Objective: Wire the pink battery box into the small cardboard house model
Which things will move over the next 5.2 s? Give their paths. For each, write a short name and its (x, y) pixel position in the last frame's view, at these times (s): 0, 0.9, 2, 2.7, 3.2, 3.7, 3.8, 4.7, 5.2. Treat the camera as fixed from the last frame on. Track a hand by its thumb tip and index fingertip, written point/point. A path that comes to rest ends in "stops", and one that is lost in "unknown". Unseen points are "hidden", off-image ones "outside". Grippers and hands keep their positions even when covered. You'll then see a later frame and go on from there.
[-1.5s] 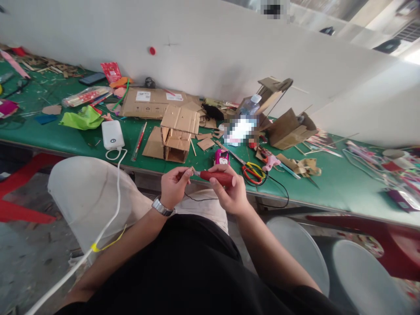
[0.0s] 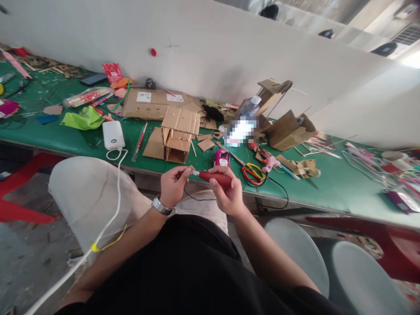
red utility knife: (214, 178) (214, 179) (221, 170) (219, 172) (219, 174) (214, 176) (214, 176) (206, 182) (203, 183)
left hand: (191, 168)/(191, 170) (192, 169)/(192, 170) (196, 176)/(198, 175) (196, 174)/(197, 174) (194, 171)/(195, 172) (193, 170)/(194, 171) (192, 170)/(194, 171) (188, 170)/(188, 169) (186, 168)/(188, 168)
right hand: (210, 179)/(209, 172) (210, 179)/(209, 173) (220, 164)/(215, 168) unknown

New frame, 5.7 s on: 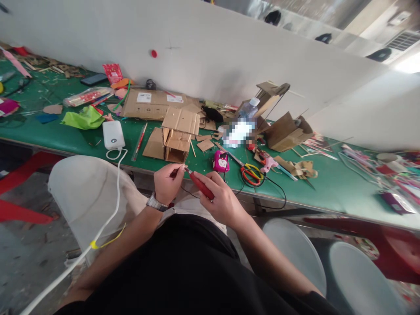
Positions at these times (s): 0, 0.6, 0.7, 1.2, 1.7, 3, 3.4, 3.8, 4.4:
red utility knife: (200, 185) (204, 180) (206, 180) (207, 181) (207, 182) (202, 170) (199, 167) stops
left hand: (184, 167)/(186, 167) (187, 169)/(189, 171) (188, 169)/(190, 172) (189, 170)/(191, 173) (189, 171)/(192, 173) (183, 164)/(184, 167) (179, 166)/(175, 175) (185, 171)/(183, 179) (188, 168)/(188, 170)
right hand: (201, 192)/(192, 172) (213, 188)/(193, 180) (213, 188)/(193, 182) (206, 179)/(202, 177) (204, 182)/(199, 176) (200, 171)/(199, 165) (195, 167)/(192, 164) (189, 175)/(187, 170) (199, 168)/(198, 170)

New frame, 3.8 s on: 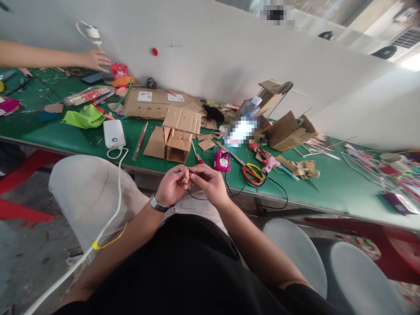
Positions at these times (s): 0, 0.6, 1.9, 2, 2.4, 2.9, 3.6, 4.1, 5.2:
thin black wire: (194, 196) (195, 193) (266, 174) (274, 184) (194, 197) (215, 185) (195, 198) (201, 203) (201, 202)
left hand: (186, 171)/(184, 179) (189, 168)/(189, 170) (180, 160)/(180, 163) (182, 161)/(181, 164) (191, 168)/(190, 171) (188, 166)/(188, 170) (195, 171)/(195, 175) (197, 172)/(195, 177) (199, 175)/(198, 176)
right hand: (190, 175)/(188, 170) (200, 167)/(200, 170) (401, 178)/(390, 172) (383, 177)/(372, 173) (192, 181)/(190, 172) (235, 162)/(238, 169) (195, 191)/(185, 189) (197, 185)/(189, 182) (201, 177)/(201, 178)

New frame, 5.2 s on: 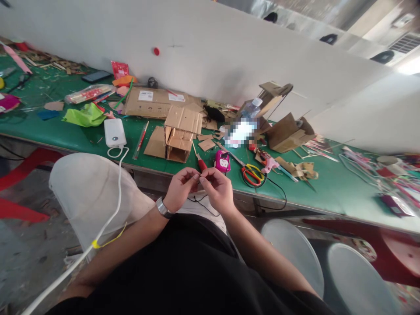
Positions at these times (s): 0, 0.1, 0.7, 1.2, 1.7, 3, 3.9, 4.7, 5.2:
red utility knife: (202, 164) (202, 164) (202, 164) (202, 164) (202, 164) (201, 166) (205, 178) stops
thin black wire: (201, 201) (201, 201) (200, 202) (200, 201) (200, 202) (199, 201) (195, 199) stops
left hand: (200, 175)/(198, 176) (198, 174)/(199, 176) (194, 169)/(197, 172) (194, 171)/(198, 172) (196, 174)/(199, 172) (185, 162)/(186, 166) (184, 163)/(187, 164) (188, 165)/(185, 164) (189, 164)/(185, 164)
right hand: (201, 177)/(201, 178) (202, 176)/(202, 177) (200, 178)/(199, 179) (200, 176)/(199, 178) (200, 175)/(202, 177) (205, 169)/(198, 163) (209, 182)/(200, 176) stops

